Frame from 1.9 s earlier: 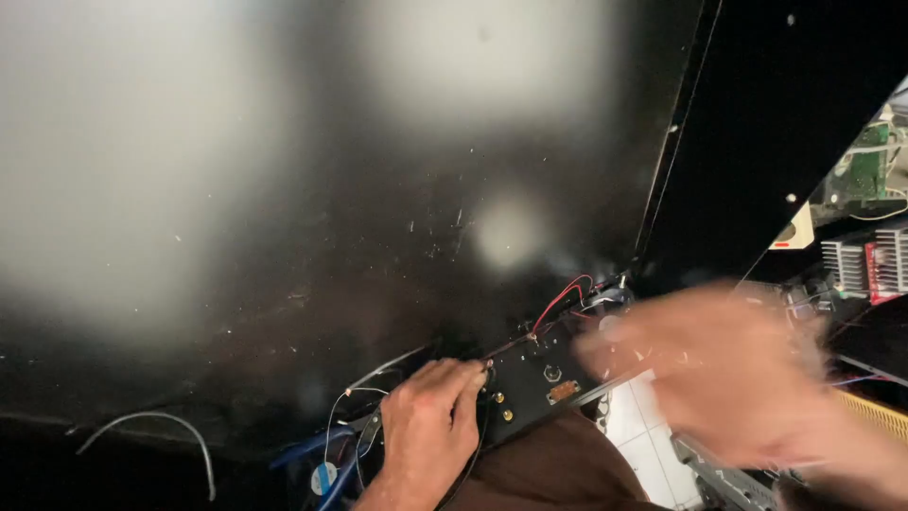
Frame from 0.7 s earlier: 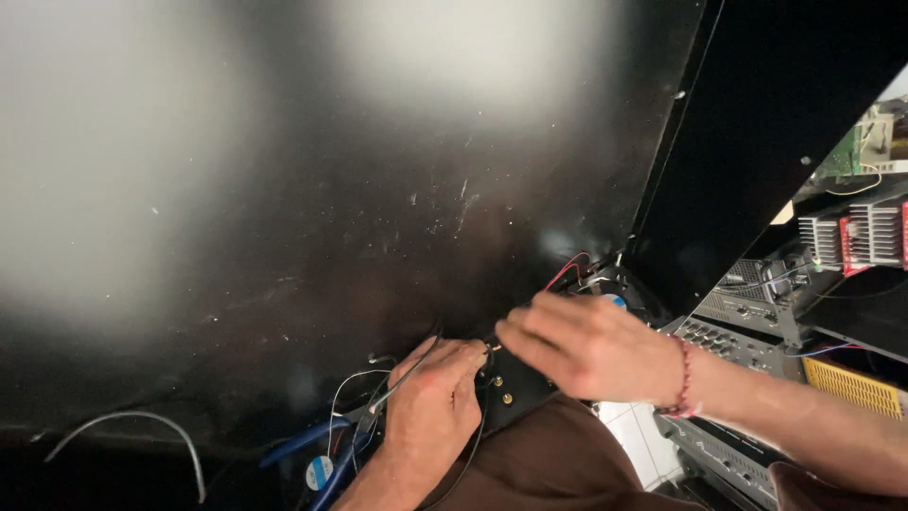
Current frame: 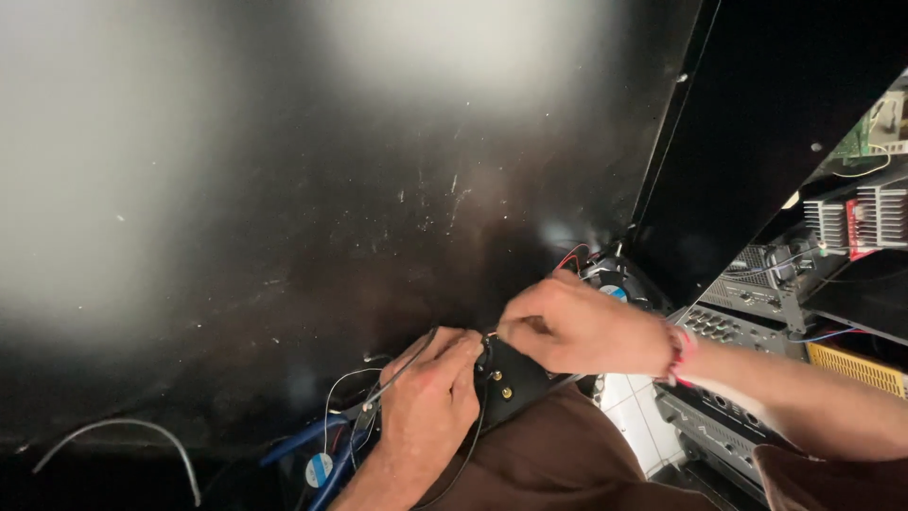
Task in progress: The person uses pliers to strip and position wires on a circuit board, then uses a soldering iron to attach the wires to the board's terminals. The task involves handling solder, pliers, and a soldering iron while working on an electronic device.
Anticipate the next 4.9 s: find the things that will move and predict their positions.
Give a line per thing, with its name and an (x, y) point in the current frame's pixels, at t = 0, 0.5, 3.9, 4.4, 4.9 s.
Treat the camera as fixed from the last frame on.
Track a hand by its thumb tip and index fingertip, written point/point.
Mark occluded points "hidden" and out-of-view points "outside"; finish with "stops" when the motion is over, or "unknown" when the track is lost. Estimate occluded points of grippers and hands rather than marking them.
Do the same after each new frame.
blue-handled pliers: (335, 439) (335, 439) hidden outside outside
short gray cable: (130, 422) (130, 422) hidden outside hidden
right hand: (520, 325)/(540, 350) (500, 341)/(532, 350) unknown

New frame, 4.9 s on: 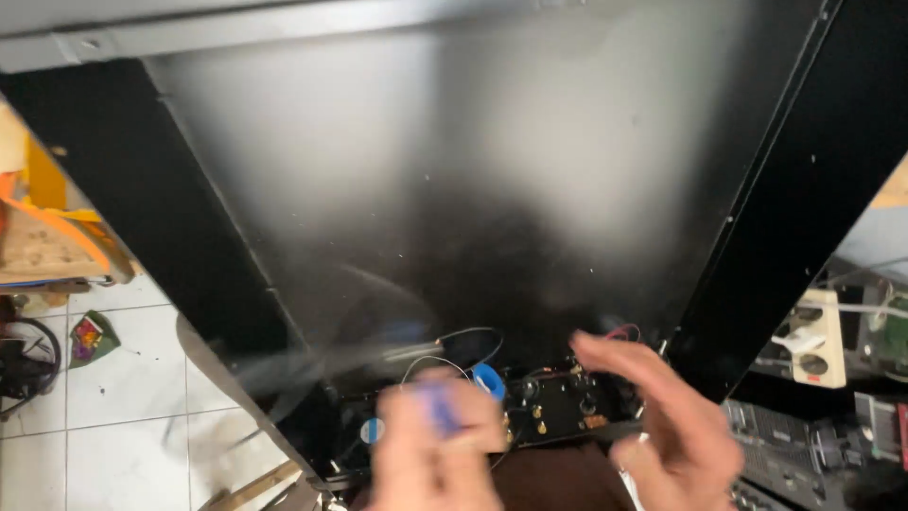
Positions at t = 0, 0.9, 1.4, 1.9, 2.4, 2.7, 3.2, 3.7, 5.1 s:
blue-handled pliers: (440, 409) (603, 368) (664, 383) (666, 415) (591, 429) (586, 418) (583, 425) (575, 427) (574, 431)
thin black wire: hidden hidden (539, 416) (529, 401) (523, 391) (514, 371) stops
short gray cable: hidden hidden (423, 319) (371, 319) stops
left hand: (423, 423)/(450, 402) (588, 339)/(643, 322) (479, 389)/(438, 324) (550, 375)/(553, 348) (548, 366)/(556, 367) (540, 361)/(549, 365) (539, 360)/(546, 366) (540, 363)/(549, 368) (550, 365)/(559, 370)
right hand: (617, 426)/(601, 354) (614, 378)/(557, 389) (665, 397)/(620, 364) (648, 423)/(626, 419) (571, 427)/(580, 467) (567, 420)/(583, 465) (564, 435)/(577, 456) (557, 430)/(587, 417) (560, 427)/(592, 438)

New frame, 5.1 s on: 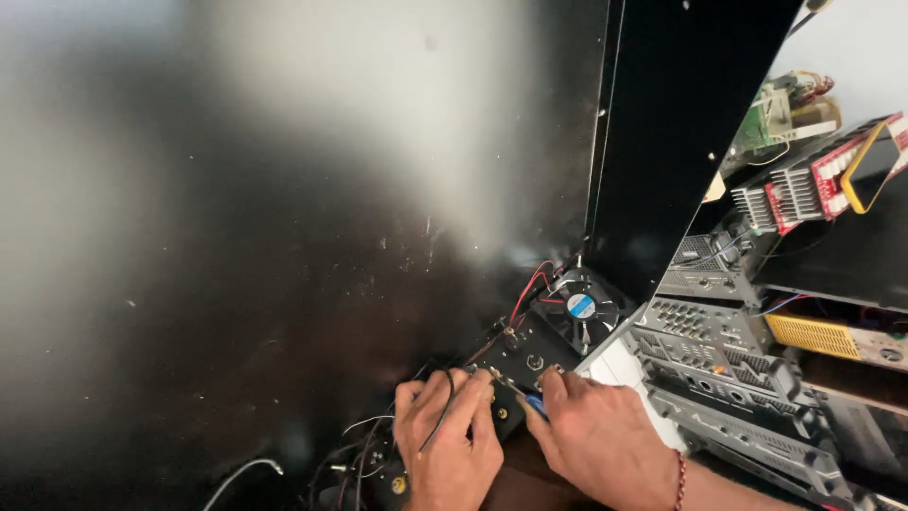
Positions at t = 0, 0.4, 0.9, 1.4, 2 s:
blue-handled pliers: (532, 402) (529, 397) (528, 389) (732, 285) (424, 415)
left hand: (477, 378)/(490, 376) (476, 379)/(485, 378) (475, 380)/(487, 383) (468, 364)/(477, 367) (464, 451)/(449, 422)
right hand: (517, 407)/(551, 398) (515, 409)/(557, 398) (529, 391)/(548, 378) (756, 275)/(756, 266) (435, 441)/(443, 352)

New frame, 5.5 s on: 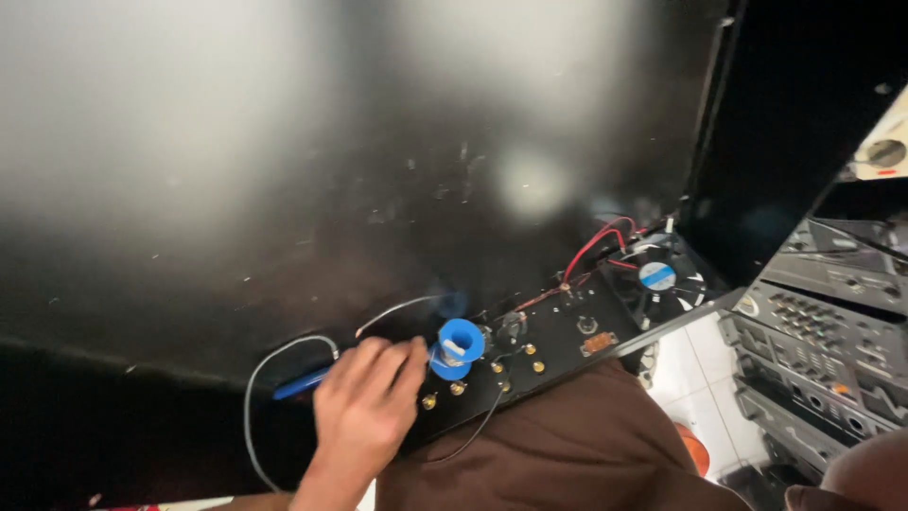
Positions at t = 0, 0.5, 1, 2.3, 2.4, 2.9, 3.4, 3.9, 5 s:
orange-handled soldering iron: hidden (848, 302) (654, 293) (611, 370) (614, 372) (689, 346) (652, 372) (639, 368) (640, 366)
blue spool of solder wire: (457, 348) (457, 348) (420, 332) (457, 339) (455, 342) (451, 334) stops
left hand: (409, 354)/(421, 347) (407, 400)/(416, 369) (388, 417)/(412, 380) unknown

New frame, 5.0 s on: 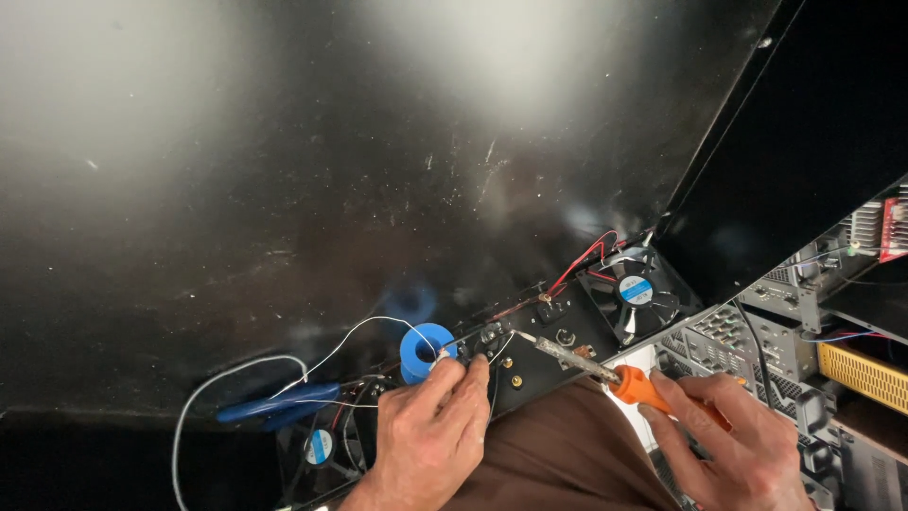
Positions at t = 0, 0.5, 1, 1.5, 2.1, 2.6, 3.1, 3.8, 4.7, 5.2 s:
left hand: (474, 371)/(484, 366) (476, 368)/(490, 362) (484, 364)/(492, 356) (479, 361)/(490, 365) (488, 355)/(496, 360) (478, 372)/(491, 354) (485, 366)/(497, 354) (475, 360)/(495, 346) unknown
right hand: (648, 410)/(658, 383) (648, 410)/(656, 382) (647, 408)/(656, 383) (648, 408)/(657, 383) (646, 407)/(656, 384) (648, 408)/(656, 383) (646, 407)/(656, 380) (648, 404)/(659, 381) (632, 371)/(633, 380) (766, 456)/(714, 405)

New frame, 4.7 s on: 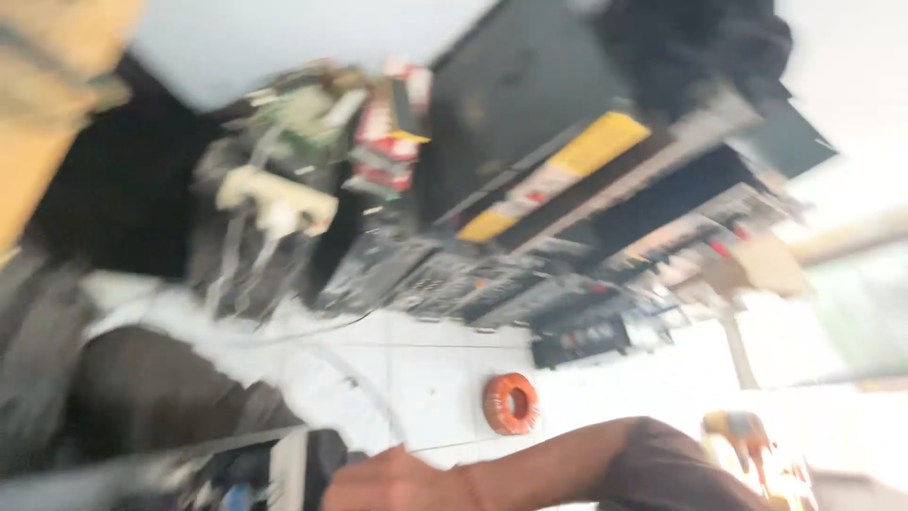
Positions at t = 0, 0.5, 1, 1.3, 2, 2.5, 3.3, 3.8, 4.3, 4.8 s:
right hand: outside (426, 509)/(383, 506) outside outside outside/(302, 507) outside/(308, 500) outside/(299, 506) outside/(310, 493) outside outside

